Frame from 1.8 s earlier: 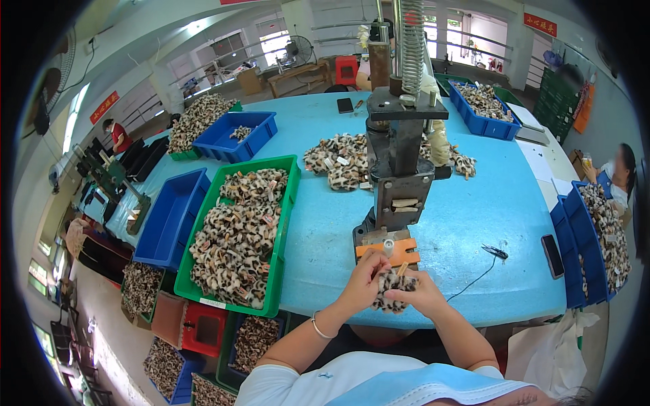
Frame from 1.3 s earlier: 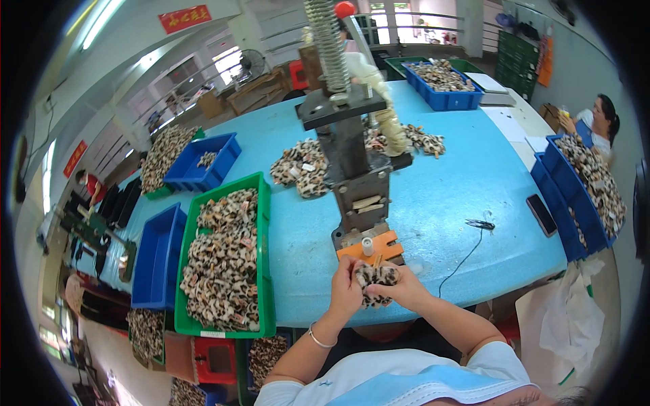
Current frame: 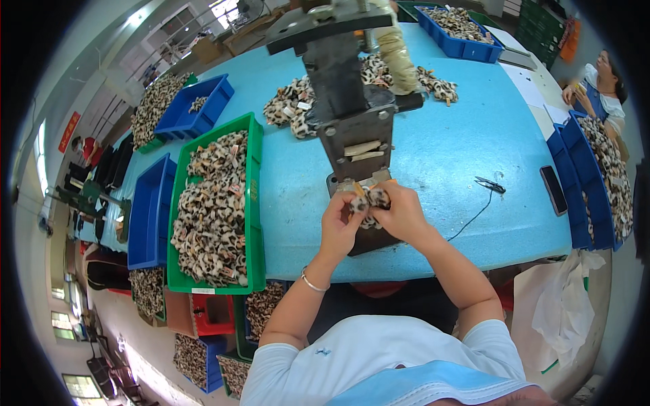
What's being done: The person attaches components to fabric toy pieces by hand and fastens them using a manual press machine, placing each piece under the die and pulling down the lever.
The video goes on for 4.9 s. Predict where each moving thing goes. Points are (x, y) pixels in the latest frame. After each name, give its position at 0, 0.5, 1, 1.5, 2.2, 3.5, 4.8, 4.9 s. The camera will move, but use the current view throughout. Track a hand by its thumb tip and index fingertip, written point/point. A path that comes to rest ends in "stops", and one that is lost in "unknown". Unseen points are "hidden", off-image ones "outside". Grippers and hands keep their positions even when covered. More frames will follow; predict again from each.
tape-wrapped press lever with red knob: (393, 49) (393, 49) (393, 49) (393, 49) (433, 56) (395, 60) stops
left hand: (365, 210)/(360, 203) (361, 190)/(356, 182) (360, 194)/(362, 190) (377, 201)/(367, 189) (379, 198)/(366, 184) (211, 192)/(208, 187) (397, 223)/(404, 215) (386, 220)/(390, 212)
right hand: (374, 209)/(374, 192) (373, 200)/(377, 191) (379, 194)/(378, 188) (364, 191)/(367, 192) (529, 7)/outside (410, 167)/(412, 166) (433, 216)/(414, 223) (415, 226)/(399, 228)

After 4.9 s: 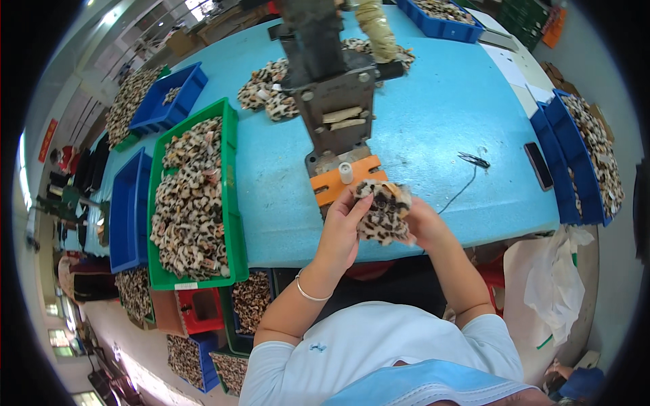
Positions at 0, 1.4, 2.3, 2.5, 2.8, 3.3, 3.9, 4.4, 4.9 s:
leopard-print plush fabric piece: (383, 211) (358, 198) (350, 184) (348, 187) (347, 182) (347, 181) (348, 178) (355, 179) (349, 201)
tape-wrapped press lever with red knob: (376, 28) (376, 28) (376, 28) (376, 28) (376, 28) (381, 9) (382, 22) stops
left hand: (368, 194)/(373, 187) (340, 184)/(336, 182) (355, 174)/(349, 167) (351, 177)/(344, 166) (352, 178)/(338, 169) (358, 177)/(343, 168) (333, 169)/(319, 162) (348, 154)/(346, 164) (345, 195)/(338, 189)
right hand: (399, 200)/(383, 204) (361, 187)/(358, 187) (355, 156)/(358, 155) (343, 166)/(347, 169) (398, 102)/(412, 88) outside outside (360, 156)/(358, 158) (355, 192)/(356, 174)

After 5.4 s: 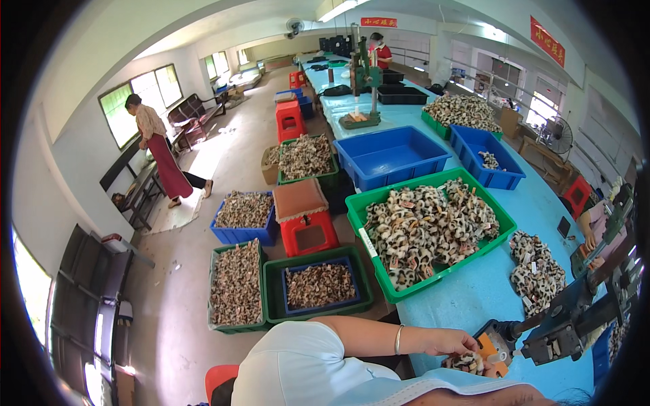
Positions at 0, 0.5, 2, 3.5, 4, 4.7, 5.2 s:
leopard-print plush fabric piece: (464, 362) (466, 377) (485, 367) (490, 360) (483, 362) (470, 375) (475, 385)
left hand: (475, 360)/(472, 361) (477, 364)/(476, 364) (488, 367)/(493, 357) (492, 358)/(503, 340) (487, 349)/(486, 350) (480, 366)/(480, 366) (483, 369)/(481, 368)
right hand: (463, 369)/(474, 362) (463, 384)/(478, 373) (500, 357)/(502, 352) unknown

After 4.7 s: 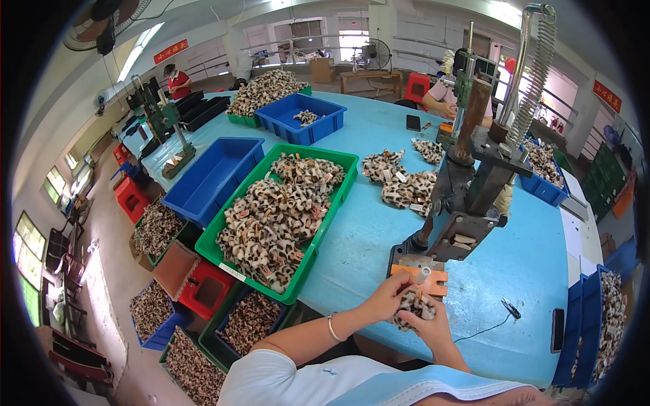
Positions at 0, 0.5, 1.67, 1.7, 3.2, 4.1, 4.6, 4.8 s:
leopard-print plush fabric piece: (412, 306) (426, 309) (425, 290) (425, 290) (437, 287) hidden hidden hidden
leopard-print plush fabric piece: hidden hidden hidden hidden hidden hidden (485, 227) (473, 284)
tape-wrapped press lever with red knob: (504, 195) (504, 195) (504, 195) (504, 195) (552, 220) (508, 195) stops
left hand: (415, 292)/(415, 292) (419, 293)/(417, 293) (424, 282)/(418, 276) (424, 282)/(418, 274) (429, 285)/(429, 269) (277, 221)/(276, 215) (356, 275)/(360, 263) (424, 312)/(432, 297)
right hand: (402, 315)/(408, 301) (426, 308)/(430, 300) (438, 276)/(448, 266) (435, 276)/(441, 269) (594, 217)/(565, 211) (464, 239)/(468, 239) (481, 225)/(478, 232) (486, 283)/(480, 288)

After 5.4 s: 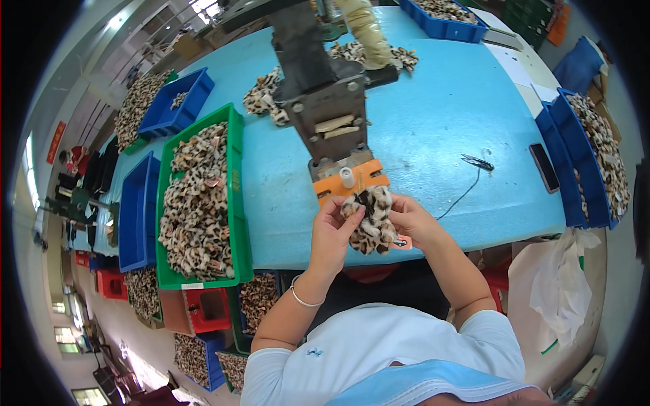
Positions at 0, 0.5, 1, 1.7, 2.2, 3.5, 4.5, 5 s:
leopard-print plush fabric piece: (371, 218) (353, 199) (351, 192) (354, 192) (350, 188) (346, 194) (348, 188) (361, 192)
left hand: (363, 211)/(356, 205) (335, 191)/(331, 186) (336, 176)/(329, 176) (360, 179)/(351, 171) (359, 181)/(346, 174) (335, 179)/(333, 180) (347, 178)/(342, 173) (347, 180)/(346, 176)
right hand: (381, 205)/(366, 201) (363, 185)/(357, 179) (362, 172)/(361, 163) (351, 168)/(353, 169) (412, 40)/(411, 30) (354, 183)/(357, 175) (355, 182)/(361, 170) (357, 171)/(358, 168)

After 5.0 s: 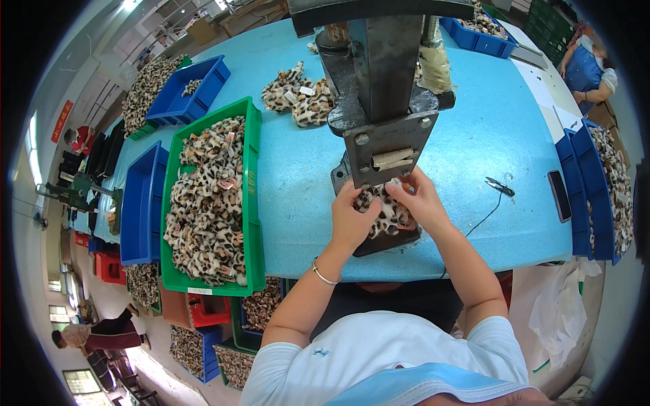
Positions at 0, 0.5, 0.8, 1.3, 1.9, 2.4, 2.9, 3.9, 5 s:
leopard-print plush fabric piece: (386, 208) (381, 201) (385, 196) (391, 198) (381, 201) (380, 237) (377, 250) (379, 204) (388, 199)
tape-wrapped press lever with red knob: (435, 66) (435, 66) (435, 66) (536, 188) (434, 54) stops
left hand: (373, 193)/(372, 189) (381, 198)/(372, 183) (383, 196)/(374, 182) (386, 195)/(376, 180) (363, 185)/(365, 184) (368, 223)/(371, 220) (369, 233)/(370, 235) (370, 192)/(363, 190) (382, 200)/(372, 183)
right hand: (385, 186)/(385, 182) (379, 176)/(381, 180) (479, 33)/(473, 22) (625, 185)/(578, 173) (396, 175)/(394, 177) (380, 234)/(388, 221) (375, 262)/(382, 244) (381, 196)/(390, 187) (411, 146)/(416, 135)

